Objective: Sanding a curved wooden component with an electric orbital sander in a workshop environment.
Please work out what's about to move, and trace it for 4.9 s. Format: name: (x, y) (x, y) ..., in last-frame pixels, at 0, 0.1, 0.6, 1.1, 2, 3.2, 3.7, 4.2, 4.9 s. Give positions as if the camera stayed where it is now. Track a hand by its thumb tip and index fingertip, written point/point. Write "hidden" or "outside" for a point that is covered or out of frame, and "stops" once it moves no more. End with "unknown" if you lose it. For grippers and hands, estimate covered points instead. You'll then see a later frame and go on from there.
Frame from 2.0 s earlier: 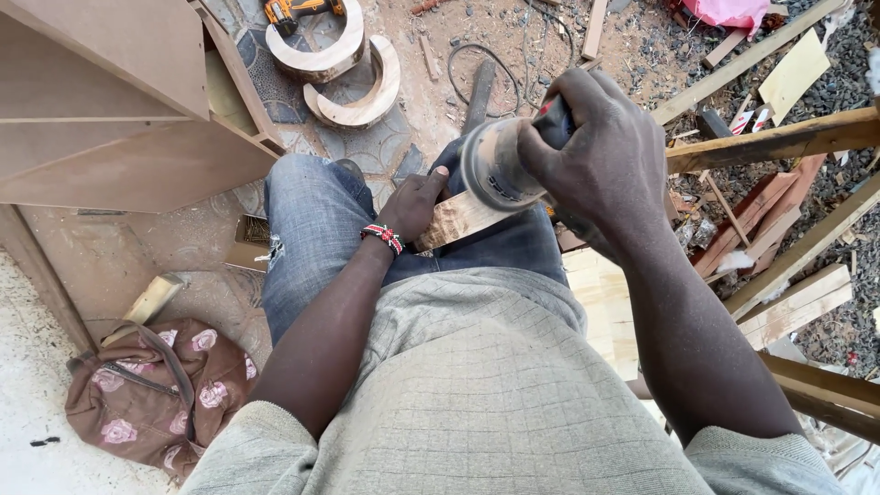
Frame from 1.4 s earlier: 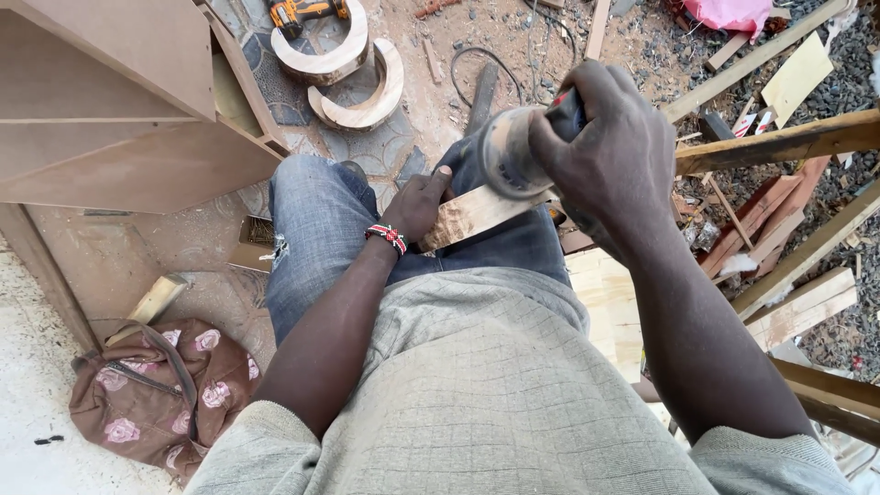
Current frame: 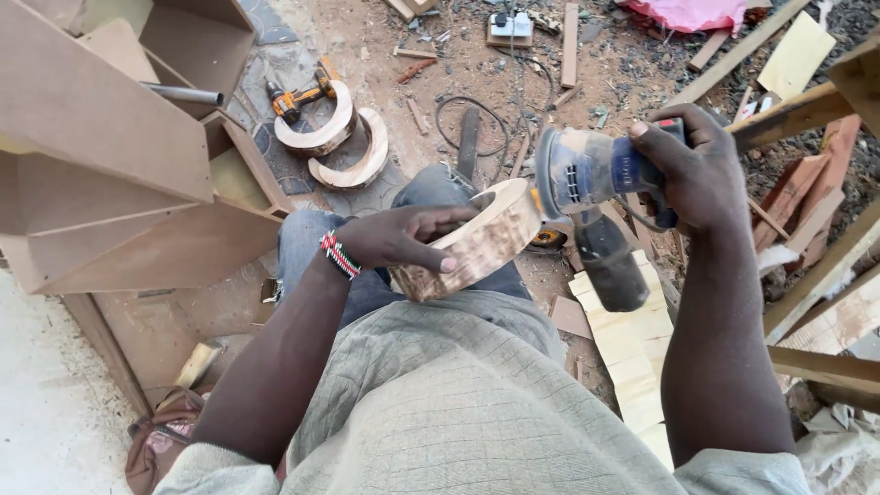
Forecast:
blue and grey orbital sander: (594, 168) (595, 166) (594, 141) (595, 108) (702, 113) (596, 181) (543, 189) (504, 196) (503, 197)
curved C-shaped wooden piece: (481, 247) (484, 247) (473, 258) (465, 227) (447, 267) (428, 250) (439, 250) (443, 250) (445, 253)
left hand: (444, 271)/(482, 218) (444, 276)/(470, 224) (436, 269)/(430, 264) (422, 213)/(410, 251) (493, 204)/(448, 208) (399, 217)/(375, 267) (410, 223)/(394, 270) (400, 221)/(400, 269) (395, 230)/(411, 260)
right hand: (639, 130)/(644, 127) (639, 127)/(646, 127) (636, 129)/(657, 86) (646, 81)/(667, 35) (785, 93)/(762, 92) (665, 163)/(699, 123) (582, 162)/(609, 125) (526, 161)/(528, 136) (507, 150)/(538, 143)

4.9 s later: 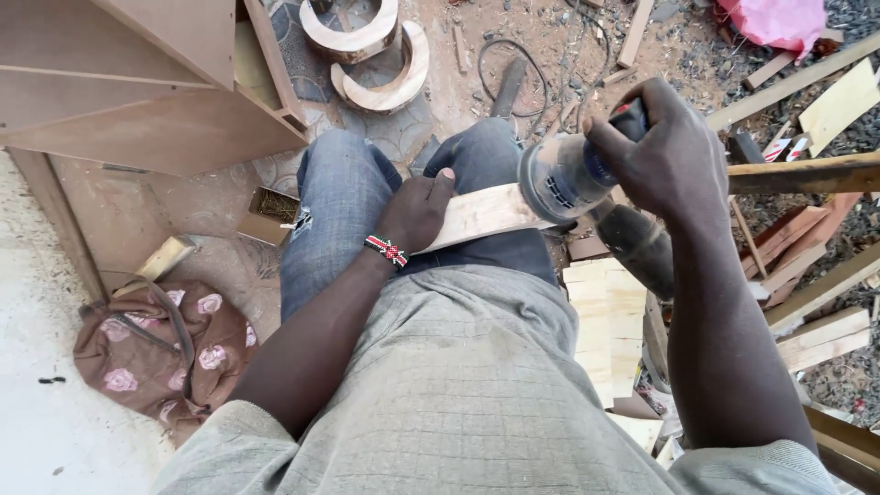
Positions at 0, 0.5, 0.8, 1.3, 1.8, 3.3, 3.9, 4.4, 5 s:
blue and grey orbital sander: (572, 170) (537, 162) (524, 167) (535, 159) (523, 157) (522, 176) (565, 179) (523, 157) (564, 157)
curved C-shaped wooden piece: (488, 213) (486, 219) (482, 222) (484, 218) (484, 218) (471, 220) (480, 214) (477, 218) (487, 211)
left hand: (445, 174)/(448, 211) (439, 177)/(450, 188) (437, 185)/(451, 181) (435, 186)/(450, 181) (435, 186)/(449, 178) (434, 186)/(448, 181) stops
right hand: (596, 123)/(629, 124) (549, 112)/(591, 94) (537, 117)/(573, 94) (557, 107)/(590, 89) (537, 101)/(570, 77) (531, 130)/(569, 109) (592, 136)/(625, 124) (537, 107)/(574, 87) (595, 106)/(624, 92)

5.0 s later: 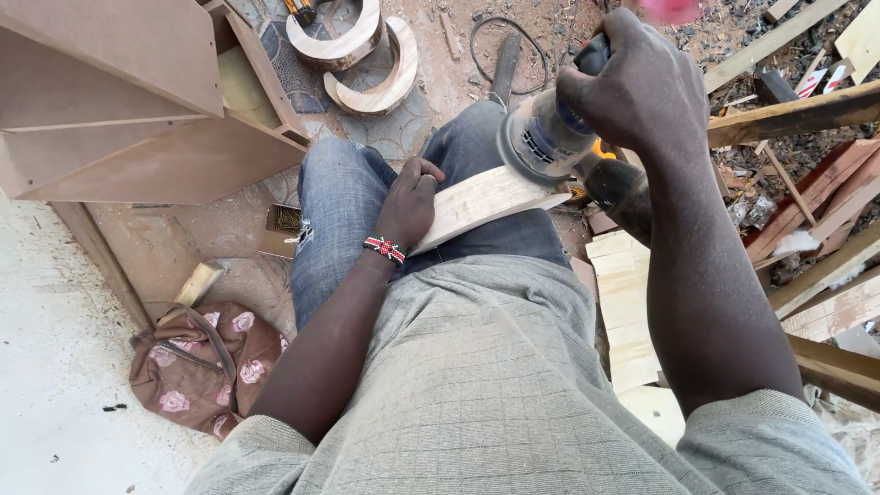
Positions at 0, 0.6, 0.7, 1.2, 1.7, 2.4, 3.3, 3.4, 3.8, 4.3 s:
blue and grey orbital sander: (550, 131) (538, 140) (533, 143) (556, 150) (593, 166) (597, 136) (548, 144) (544, 143) (519, 144) (505, 142)
curved C-shaped wooden piece: (484, 198) (481, 202) (482, 203) (486, 203) (505, 192) (500, 201) (489, 203) (488, 204) (483, 210) (481, 210)
left hand: (426, 183)/(439, 181) (427, 182)/(438, 182) (429, 182)/(440, 182) (443, 160)/(448, 206) (449, 160)/(445, 203) (452, 170)/(446, 209) (438, 168)/(444, 201) (438, 168)/(444, 201) (437, 166)/(442, 200) (432, 162)/(446, 202)
right hand: (573, 72)/(601, 52) (550, 79)/(580, 58) (539, 78)/(574, 53) (583, 100)/(608, 78) (589, 150)/(601, 140) (631, 110)/(639, 95) (560, 105)/(578, 85) (559, 103)/(575, 83) (526, 91)/(549, 81) (505, 88)/(523, 74)

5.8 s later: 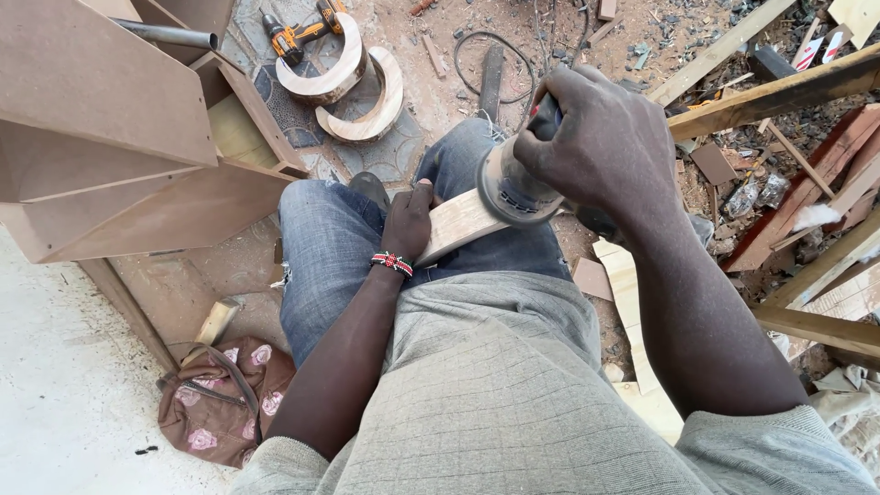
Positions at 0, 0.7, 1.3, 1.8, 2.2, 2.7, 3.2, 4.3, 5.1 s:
blue and grey orbital sander: (524, 170) (545, 143) (514, 137) (558, 138) (550, 141) (523, 151) (534, 156) (540, 137) (538, 145)
curved C-shaped wooden piece: (467, 220) (480, 210) stops
right hand: (528, 135)/(549, 117) (555, 92)/(573, 75) (512, 87)/(528, 62) (572, 93)/(588, 70) (565, 93)/(584, 71) (528, 105)/(551, 81) (542, 107)/(562, 91) (553, 87)/(573, 68) (555, 103)/(574, 81)

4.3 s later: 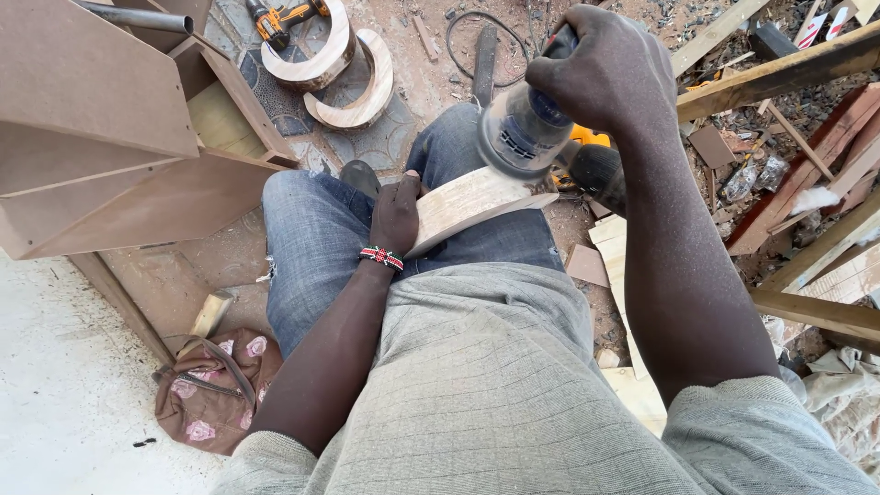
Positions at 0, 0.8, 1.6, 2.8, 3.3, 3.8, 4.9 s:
blue and grey orbital sander: (529, 122) (527, 131) (544, 140) (542, 141) (534, 152) (540, 141) (548, 143)
right hand: (542, 70)/(562, 49) (544, 86)/(563, 63) (564, 96)/(582, 81) (566, 93)/(582, 81) (556, 112)/(565, 91) (563, 98)/(579, 80) (572, 95)/(589, 81)

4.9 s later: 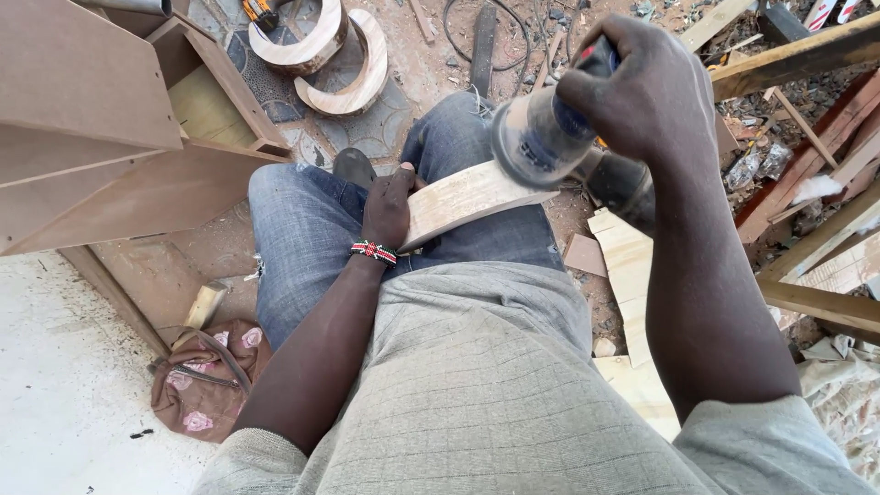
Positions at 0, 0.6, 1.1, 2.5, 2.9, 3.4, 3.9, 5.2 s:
blue and grey orbital sander: (547, 132) (545, 129) (548, 129) (560, 140) (536, 136) (534, 139) (520, 155) (550, 153)
left hand: (406, 167)/(427, 199) (405, 167)/(422, 201) (420, 172)/(427, 198) (435, 173)/(442, 174) (429, 172)/(443, 177) stops
right hand: (573, 81)/(591, 66) (570, 81)/(588, 63) (572, 81)/(582, 61) (593, 96)/(608, 73) (560, 85)/(580, 64) (554, 96)/(578, 72) (536, 115)/(562, 94) (579, 109)/(603, 104)

